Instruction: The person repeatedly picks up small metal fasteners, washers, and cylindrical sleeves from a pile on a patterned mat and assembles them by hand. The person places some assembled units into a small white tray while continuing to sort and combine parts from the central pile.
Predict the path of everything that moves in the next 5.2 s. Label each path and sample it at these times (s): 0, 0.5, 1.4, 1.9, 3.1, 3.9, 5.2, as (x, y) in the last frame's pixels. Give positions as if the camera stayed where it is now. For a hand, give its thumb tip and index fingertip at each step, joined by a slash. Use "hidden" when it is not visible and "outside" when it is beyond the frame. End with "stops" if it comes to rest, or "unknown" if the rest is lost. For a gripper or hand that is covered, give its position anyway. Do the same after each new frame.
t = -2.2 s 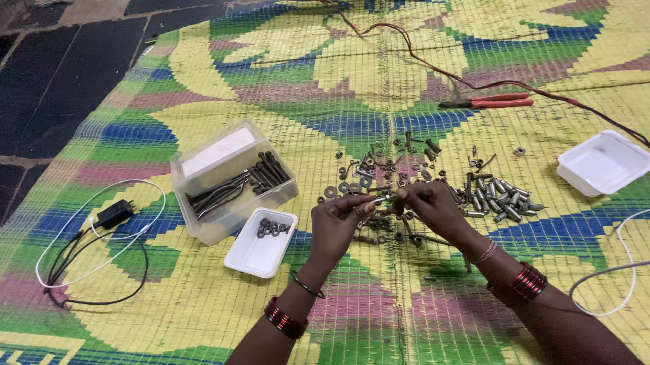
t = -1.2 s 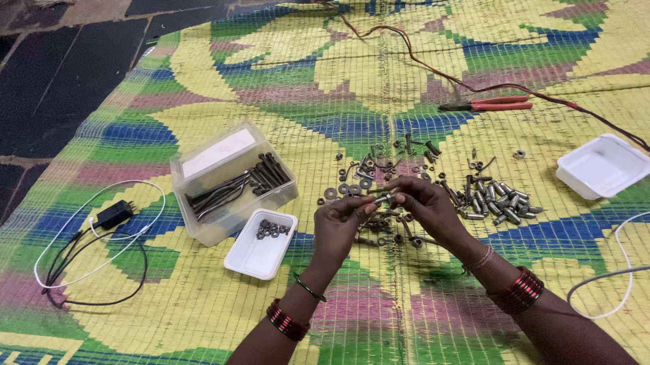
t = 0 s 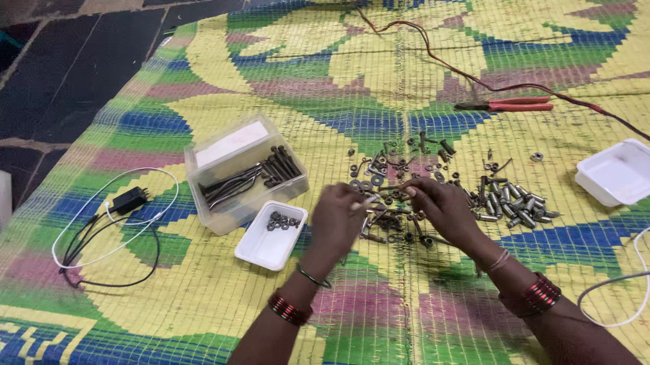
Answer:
left hand: (366, 207)/(363, 202) (267, 159)/(257, 165) (357, 165)/(353, 165) (369, 189)/(371, 186) (413, 203)/(411, 200) (416, 197)/(418, 196) (382, 203)/(382, 198)
right hand: (409, 191)/(403, 190) (411, 192)/(406, 194) (439, 184)/(440, 182) (439, 182)/(437, 177) (451, 170)/(448, 161) (447, 172)/(441, 163) (442, 186)/(439, 185)

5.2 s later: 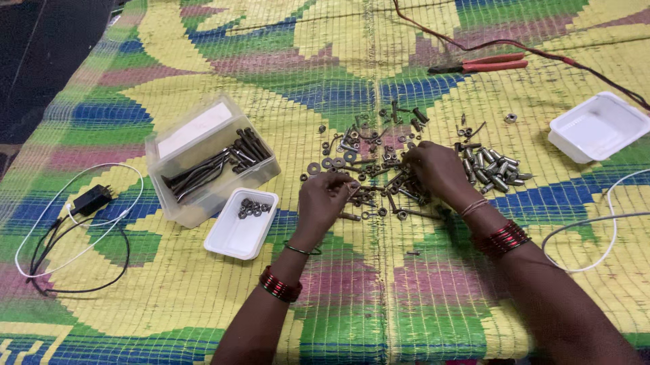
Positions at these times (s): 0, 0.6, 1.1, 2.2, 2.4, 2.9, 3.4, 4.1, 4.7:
thin steel bolt: (354, 187) (325, 162) (328, 163) (334, 165) (334, 164) (335, 164) (289, 143) (281, 140) (298, 148)
left hand: (347, 186)/(347, 180) (319, 166)/(320, 160) (324, 167)/(323, 161) (330, 170)/(329, 164) (329, 169)/(328, 163) (330, 169)/(330, 163) (286, 148)/(285, 143) (276, 144)/(277, 137) (294, 151)/(293, 145)
right hand: (409, 164)/(406, 163) (386, 183)/(383, 162) (452, 153)/(446, 148) (424, 172)/(415, 167) (439, 173)/(431, 168) (415, 177)/(402, 169) (411, 170)/(401, 168) (336, 236)/(333, 208) (350, 194)/(350, 165)

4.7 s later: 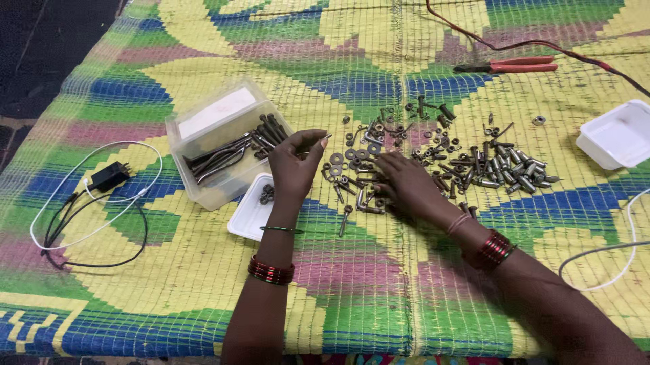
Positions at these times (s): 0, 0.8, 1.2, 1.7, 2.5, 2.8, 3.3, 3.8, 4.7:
thin steel bolt: (328, 137) (317, 130) (326, 138) (328, 140) (365, 159) (382, 169) (385, 171) (389, 176) (370, 184)
small dark hex nut: hidden hidden hidden hidden (382, 163) (392, 169) (391, 172) (394, 175) hidden
left hand: (325, 140)/(323, 134) (314, 135)/(311, 129) (322, 141)/(320, 134) (325, 143)/(323, 136) (361, 163)/(360, 150) (379, 173)/(378, 163) (384, 174)/(384, 167) (387, 180)/(384, 174) (365, 183)/(364, 179)
right hand: (373, 187)/(374, 158) (370, 195)/(358, 183) (374, 166)/(370, 160) (370, 165)/(367, 165) (389, 171)/(384, 161) (399, 178)/(393, 168) (398, 177)/(393, 169) (398, 179)/(390, 171) (403, 175)/(399, 176)

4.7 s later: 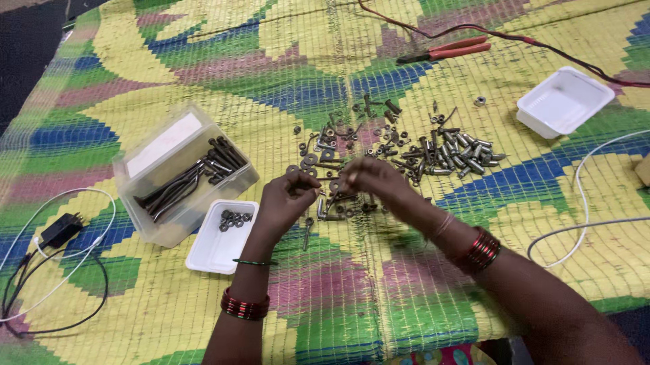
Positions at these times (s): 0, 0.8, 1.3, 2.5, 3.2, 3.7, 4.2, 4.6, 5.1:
thin steel bolt: (321, 191) (321, 187) (323, 185) (347, 184) (322, 168) (317, 166) (293, 159) stops
left hand: (315, 191)/(315, 186) (318, 190)/(318, 187) (320, 189)/(319, 184) (345, 190)/(343, 181) (318, 173)/(314, 168) (312, 173)/(308, 168) (287, 163)/(285, 159) stops
right hand: (349, 178)/(346, 179) (430, 150)/(431, 143) (418, 162)/(415, 155) (360, 186)/(351, 177) (468, 86)/(461, 103) (417, 144)/(418, 151) (401, 171)/(403, 173) (383, 187)/(374, 189) (323, 218)/(319, 214)

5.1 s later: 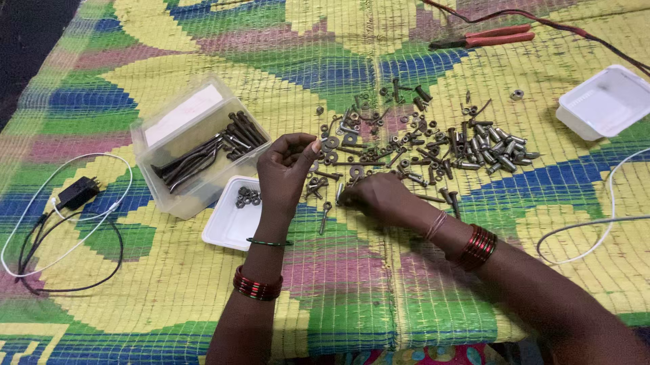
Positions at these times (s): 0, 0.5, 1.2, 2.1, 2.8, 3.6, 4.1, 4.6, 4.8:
thin steel bolt: (320, 140) (324, 143) (355, 158) stops
left hand: (317, 144)/(314, 140) (322, 148)/(318, 142) (348, 165)/(346, 156) (352, 169)/(351, 160) (347, 167)/(350, 163) stops
right hand: (344, 205)/(339, 201) (338, 207)/(339, 208) (370, 158)/(362, 149) (374, 146)/(369, 171) (368, 165)/(364, 154) (363, 170)/(364, 156) (369, 163)/(360, 153) stops

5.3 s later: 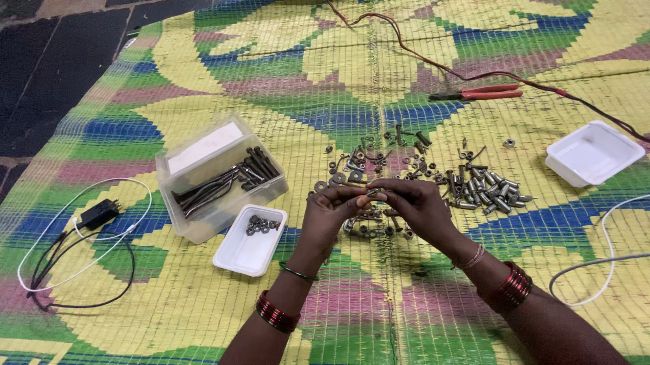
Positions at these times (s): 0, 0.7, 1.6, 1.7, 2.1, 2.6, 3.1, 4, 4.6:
right hand: (381, 195)/(371, 185) (382, 199)/(378, 189) (381, 198)/(376, 182) (381, 199)/(376, 191) (382, 194)/(377, 194) (383, 197)/(375, 188) (383, 195)/(378, 196) (380, 197)/(373, 191) (381, 198)/(373, 186)

